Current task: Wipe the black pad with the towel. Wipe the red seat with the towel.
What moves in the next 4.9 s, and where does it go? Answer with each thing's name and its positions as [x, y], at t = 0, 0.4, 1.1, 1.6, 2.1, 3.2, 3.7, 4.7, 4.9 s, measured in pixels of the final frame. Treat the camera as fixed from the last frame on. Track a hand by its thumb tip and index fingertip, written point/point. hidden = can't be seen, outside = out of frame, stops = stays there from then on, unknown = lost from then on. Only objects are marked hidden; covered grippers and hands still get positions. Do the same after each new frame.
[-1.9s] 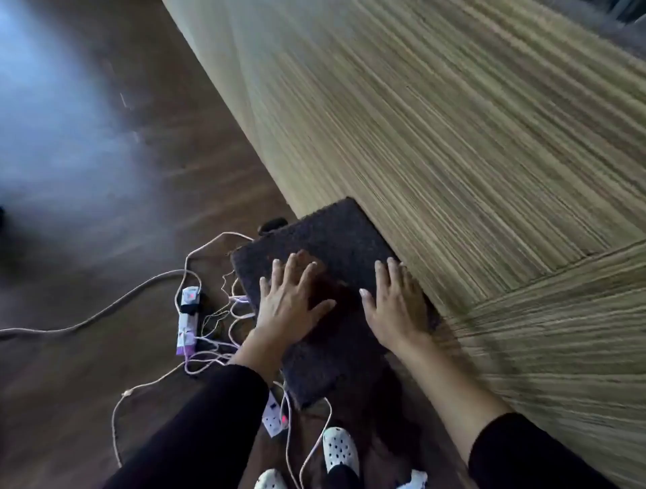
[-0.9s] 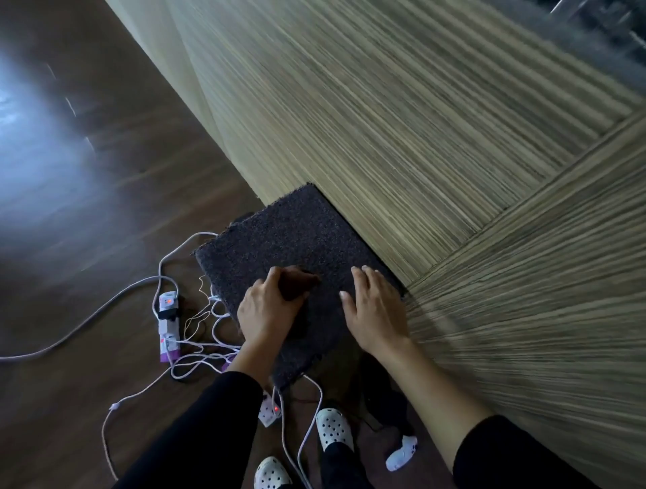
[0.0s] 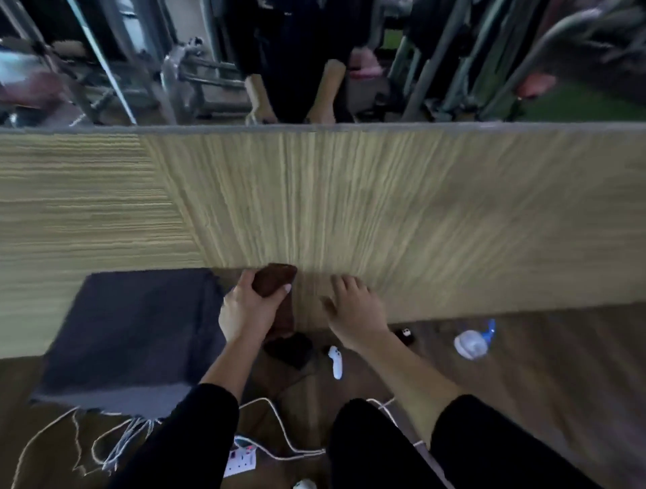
brown folded towel: [276, 296] [431, 308] outside outside outside outside outside hidden hidden
left hand: [289, 282]/[264, 273] [451, 301]/[427, 286] outside outside outside outside outside unknown
right hand: [324, 299]/[334, 282] [478, 332]/[483, 329] outside outside outside outside outside unknown

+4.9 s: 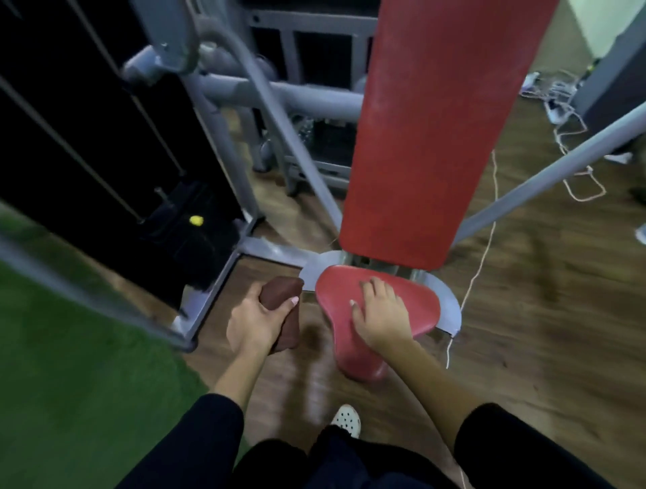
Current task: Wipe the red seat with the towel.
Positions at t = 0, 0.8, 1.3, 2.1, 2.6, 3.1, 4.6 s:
brown folded towel: [282, 312] [371, 280] [376, 296] [397, 301] [410, 305] [409, 295] [354, 298]
left hand: [297, 295]/[272, 289] [386, 282]/[381, 266] [381, 305]/[390, 287] [403, 319]/[416, 307] [411, 319]/[424, 314] [420, 307]/[428, 296] [367, 306]/[370, 293]
right hand: [355, 302]/[366, 286] [398, 313]/[413, 319] [378, 330]/[403, 337] [384, 335]/[407, 343] [383, 336]/[407, 345] [383, 335]/[406, 344] [367, 345]/[391, 345]

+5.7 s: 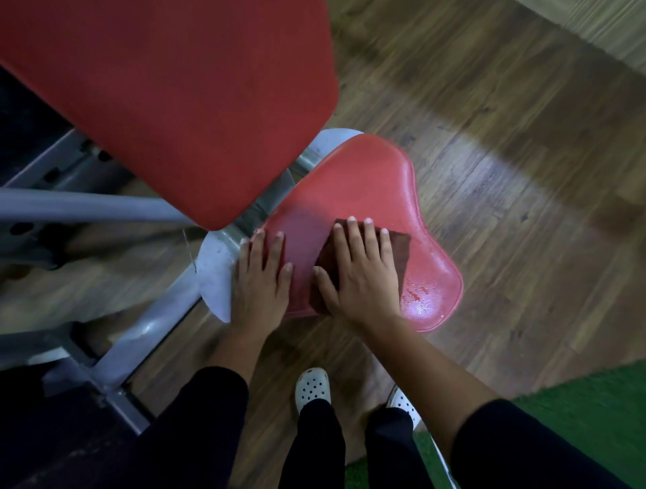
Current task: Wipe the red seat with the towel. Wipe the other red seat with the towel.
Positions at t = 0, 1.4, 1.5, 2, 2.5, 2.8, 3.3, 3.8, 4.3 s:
brown folded towel: [363, 264] [408, 275] [413, 286] [410, 294] [412, 246] [436, 270] outside outside outside
left hand: [287, 262]/[277, 234] [312, 258]/[296, 224] [311, 261]/[296, 225] [303, 269]/[294, 235] [310, 279]/[297, 242] [341, 268]/[328, 233] [616, 200]/[546, 154] outside outside
right hand: [321, 266]/[342, 231] [369, 286]/[402, 244] [375, 294]/[409, 254] [364, 296]/[391, 261] [396, 228]/[429, 224] [421, 251]/[456, 244] [644, 238]/outside outside outside

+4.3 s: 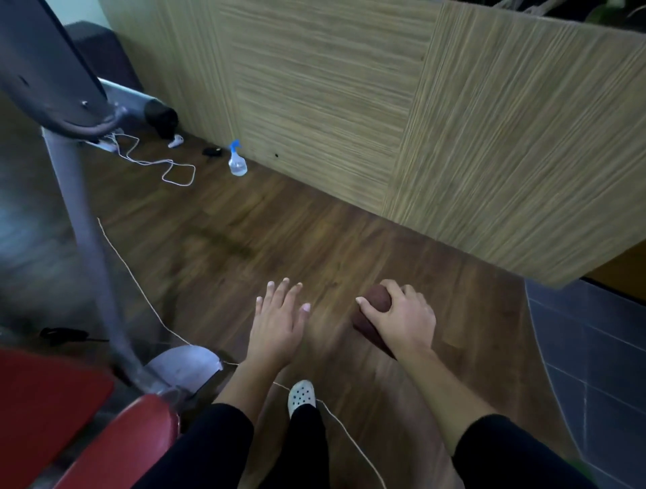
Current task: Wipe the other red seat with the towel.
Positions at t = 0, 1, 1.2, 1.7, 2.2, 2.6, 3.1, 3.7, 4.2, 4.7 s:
brown folded towel: [374, 317] [324, 148] [318, 124] [253, 93] [168, 67] [100, 62] outside outside outside outside
left hand: [305, 302]/[298, 282] [285, 138]/[280, 132] [282, 116]/[276, 113] [224, 86]/[216, 88] [138, 57]/[129, 67] [71, 63]/[58, 69] outside outside outside outside
right hand: [360, 298]/[382, 287] [313, 134]/[329, 134] [306, 112]/[319, 111] [242, 87]/[250, 86] [155, 62]/[161, 61] [86, 58]/[90, 59] outside outside outside outside

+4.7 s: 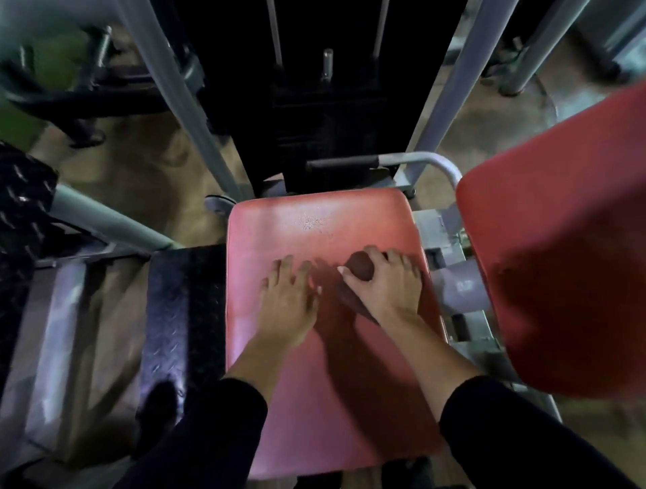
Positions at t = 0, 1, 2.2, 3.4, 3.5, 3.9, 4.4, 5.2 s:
brown folded towel: [361, 280] [362, 207] [295, 232] [279, 238] [269, 256] [271, 298] [284, 294] [346, 292]
left hand: [316, 287]/[307, 261] [300, 247]/[291, 223] [271, 258]/[247, 237] [288, 234]/[286, 215] [274, 254]/[273, 235] [279, 298]/[281, 278] [293, 291]/[293, 270] [353, 294]/[362, 277]
right hand: [343, 271]/[367, 257] [337, 200]/[357, 181] [292, 230]/[298, 201] [337, 238]/[345, 212] [339, 240]/[347, 213] [353, 281]/[364, 254] [375, 315]/[391, 289] [402, 349]/[424, 325]

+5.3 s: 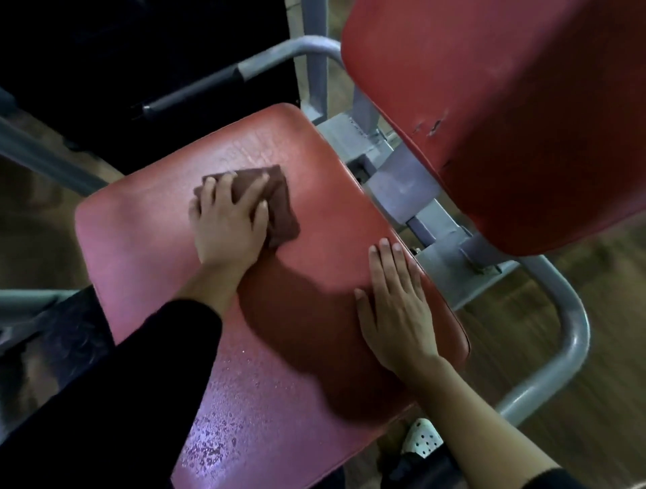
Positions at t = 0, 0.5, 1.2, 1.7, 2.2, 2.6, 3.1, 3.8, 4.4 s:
brown folded towel: [249, 209] [319, 198] [226, 291] [184, 347] [250, 448] [275, 440] [284, 412] [290, 396] [328, 350]
left hand: [262, 203]/[259, 179] [336, 196]/[340, 172] [236, 289]/[236, 262] [196, 344]/[185, 312] [265, 444]/[256, 400] [292, 434]/[279, 393] [300, 412]/[294, 371] [205, 366]/[183, 330] [207, 367]/[186, 329]
right hand: [360, 286]/[376, 247] [374, 295]/[397, 259] [334, 335]/[349, 290] [319, 351]/[334, 299] [330, 351]/[341, 295] [343, 338]/[355, 290] [354, 334]/[369, 285] [291, 354]/[303, 296] [282, 359]/[295, 309]

